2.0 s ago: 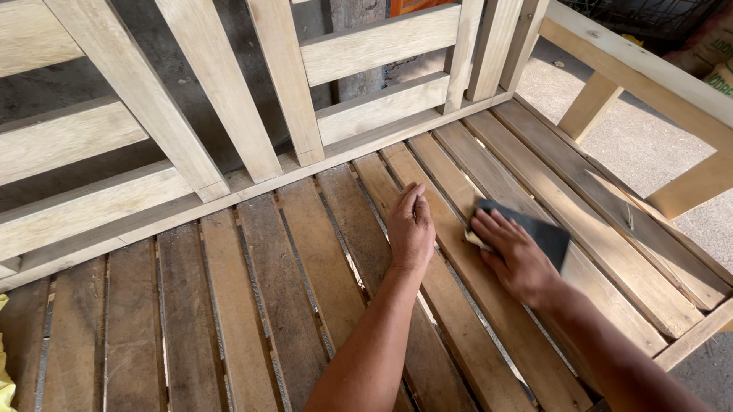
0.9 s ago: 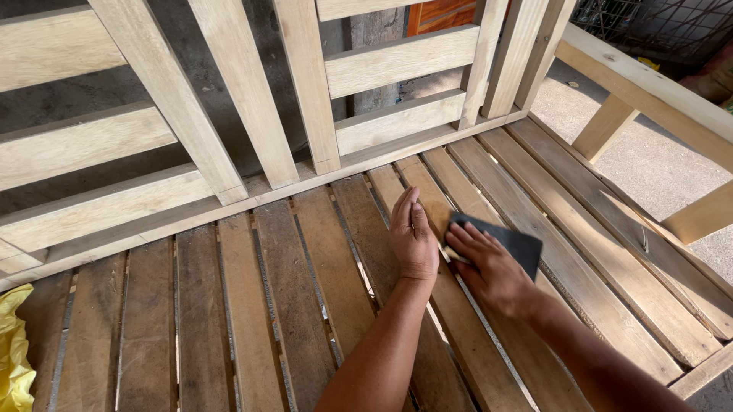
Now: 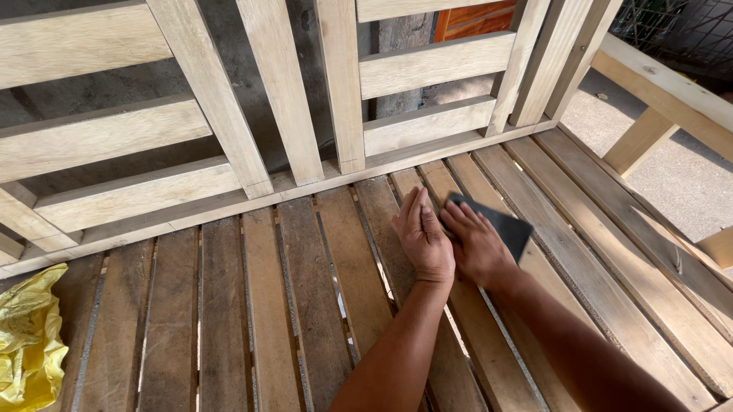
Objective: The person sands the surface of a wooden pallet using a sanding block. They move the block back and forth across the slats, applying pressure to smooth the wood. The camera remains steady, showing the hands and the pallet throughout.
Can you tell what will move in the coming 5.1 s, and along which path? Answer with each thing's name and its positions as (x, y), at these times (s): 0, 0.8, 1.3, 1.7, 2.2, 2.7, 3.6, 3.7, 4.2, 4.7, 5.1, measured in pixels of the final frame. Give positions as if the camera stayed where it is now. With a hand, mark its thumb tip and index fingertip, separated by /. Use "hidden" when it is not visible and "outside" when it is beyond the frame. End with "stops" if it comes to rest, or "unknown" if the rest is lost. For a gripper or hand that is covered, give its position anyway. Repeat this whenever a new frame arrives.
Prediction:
dark gray folded sandpaper: (488, 229) (480, 219) (493, 242) (479, 219) (507, 270) (463, 197) (478, 209) (488, 230) (466, 188) (470, 200) (461, 190)
left hand: (424, 205)/(426, 190) (416, 203)/(415, 188) (403, 200)/(403, 185) (421, 201)/(422, 188) stops
right hand: (443, 238)/(443, 205) (435, 228)/(441, 196) (448, 249)/(450, 221) (434, 222)/(437, 197) (462, 282)/(460, 248) (417, 208)/(421, 177) (435, 209)/(439, 185) (445, 238)/(445, 207) (423, 186)/(429, 165) (427, 205)/(432, 183) (418, 199)/(428, 168)

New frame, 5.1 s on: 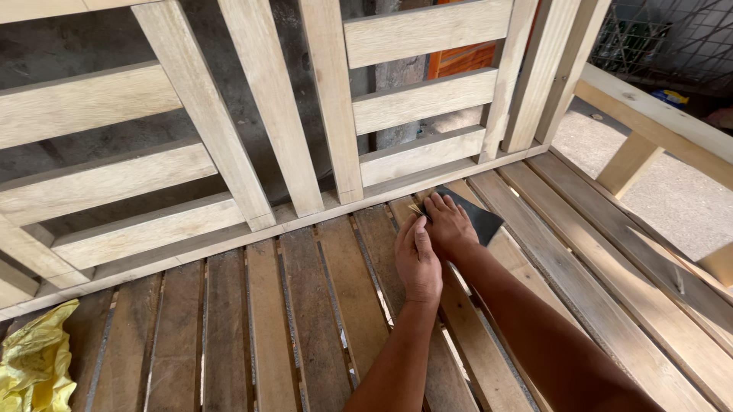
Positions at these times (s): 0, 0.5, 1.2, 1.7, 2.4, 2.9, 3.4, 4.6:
dark gray folded sandpaper: (460, 215) (463, 220) (458, 211) (475, 236) (504, 278) (475, 247) (461, 221) (484, 261)
right hand: (419, 225)/(427, 194) (420, 227)/(426, 199) (415, 209)/(418, 188) (432, 236)/(437, 215) (459, 290)/(458, 254) (431, 252)/(432, 225) (414, 227)/(418, 205) (444, 271)/(444, 244)

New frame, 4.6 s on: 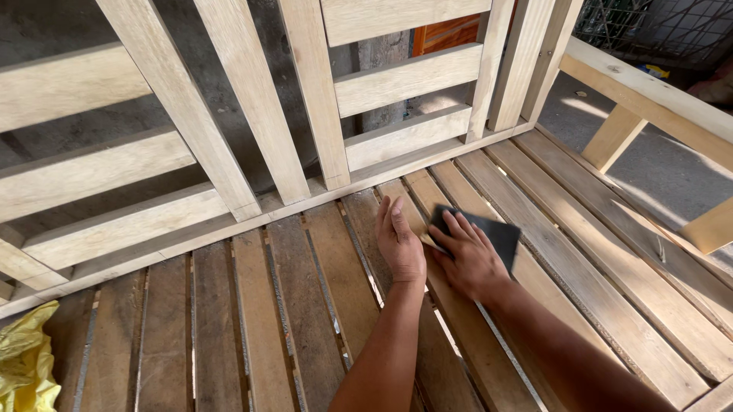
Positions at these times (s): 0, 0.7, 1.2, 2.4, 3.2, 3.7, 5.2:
dark gray folded sandpaper: (473, 240) (447, 198) (482, 246) (455, 210) (490, 268) (538, 350) (484, 270)
left hand: (394, 209)/(401, 198) (398, 207)/(407, 197) (403, 209)/(408, 198) (400, 209)/(408, 199) (445, 218)/(454, 217) (433, 215)/(445, 212) (409, 208)/(431, 207)
right hand: (434, 252)/(433, 226) (402, 203)/(407, 183) (438, 253)/(436, 231) (409, 218)/(413, 199) (441, 282)/(437, 251) (489, 381)/(481, 321) (442, 296)/(440, 254)

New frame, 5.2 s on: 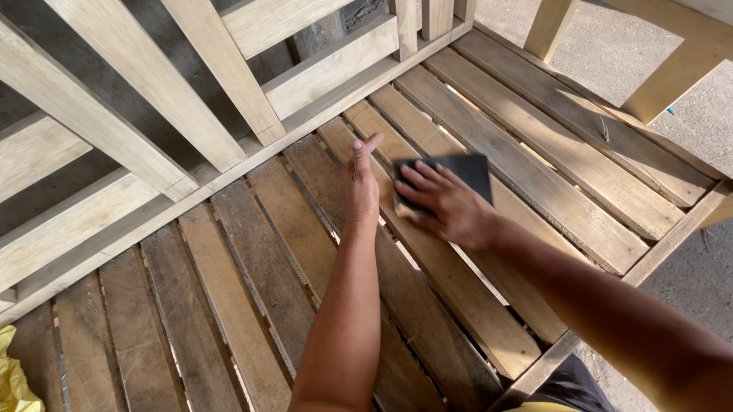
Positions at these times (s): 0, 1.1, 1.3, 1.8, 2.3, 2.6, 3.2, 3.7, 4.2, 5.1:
dark gray folded sandpaper: (443, 187) (492, 248) (465, 193) (473, 159) (416, 171) (455, 209) (410, 182) (395, 177) (469, 240) (387, 152)
left hand: (355, 141)/(382, 135) (396, 146)/(404, 139) (414, 153)/(419, 139) (459, 172)/(458, 159) (437, 195)/(433, 149) (478, 229)/(483, 189) (453, 184)/(447, 154) (434, 177)/(433, 159) (508, 252)/(515, 226) (428, 147)/(423, 127)
right hand: (407, 222)/(398, 182) (453, 294)/(439, 243) (425, 221)/(413, 183) (509, 135)/(483, 140) (538, 141)/(535, 132) (527, 141)/(524, 139) (530, 139)/(527, 141) (532, 141)/(529, 141) stops

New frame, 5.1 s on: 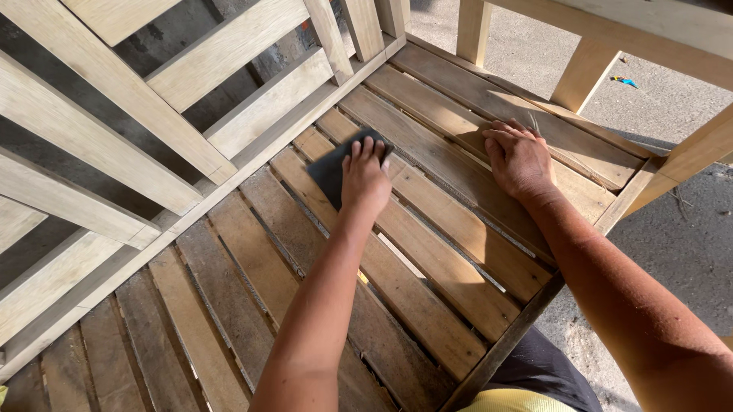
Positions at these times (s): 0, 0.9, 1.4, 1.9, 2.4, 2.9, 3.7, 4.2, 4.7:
dark gray folded sandpaper: (349, 166) (399, 198) (431, 219) (500, 263) (448, 227) (397, 190) (399, 223) (387, 195) (483, 227)
left hand: (387, 156)/(380, 137) (431, 210)/(437, 192) (461, 231)/(469, 217) (534, 291)/(548, 259) (481, 243)/(483, 244) (437, 187)/(435, 162) (428, 233)/(439, 212) (402, 215)/(410, 210) (485, 259)/(489, 274)
right hand: (488, 141)/(486, 133) (497, 129)/(490, 132) (500, 127)/(492, 131) (504, 122)/(490, 128) (503, 120)/(484, 126) (508, 118)/(486, 126) (498, 123)/(485, 131) stops

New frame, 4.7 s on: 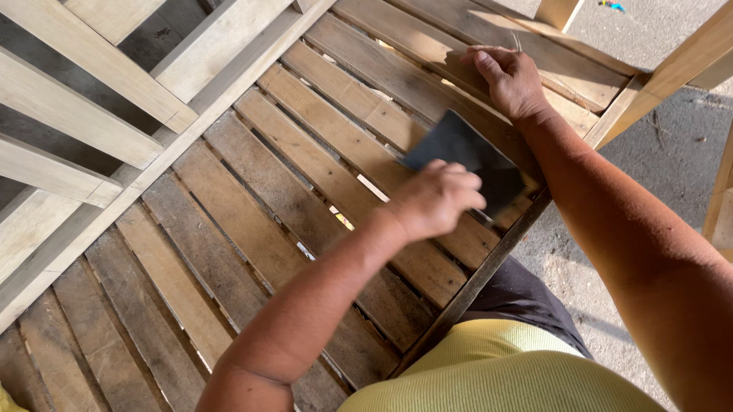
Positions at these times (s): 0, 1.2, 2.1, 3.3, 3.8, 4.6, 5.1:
dark gray folded sandpaper: (465, 164) (481, 174) (397, 117) (441, 103) (432, 105) (417, 109) (443, 115)
left hand: (467, 196)/(471, 211) (476, 214)/(484, 220) (396, 148)/(408, 157) (444, 137)/(450, 134) (440, 140)/(463, 62) (438, 140)/(452, 143) (466, 152)/(455, 163)
right hand: (480, 54)/(470, 59) (474, 61)/(467, 64) (477, 57)/(468, 62) (480, 60)/(462, 74) (499, 62)/(464, 88) (481, 51)/(474, 70) (469, 62)/(469, 75)

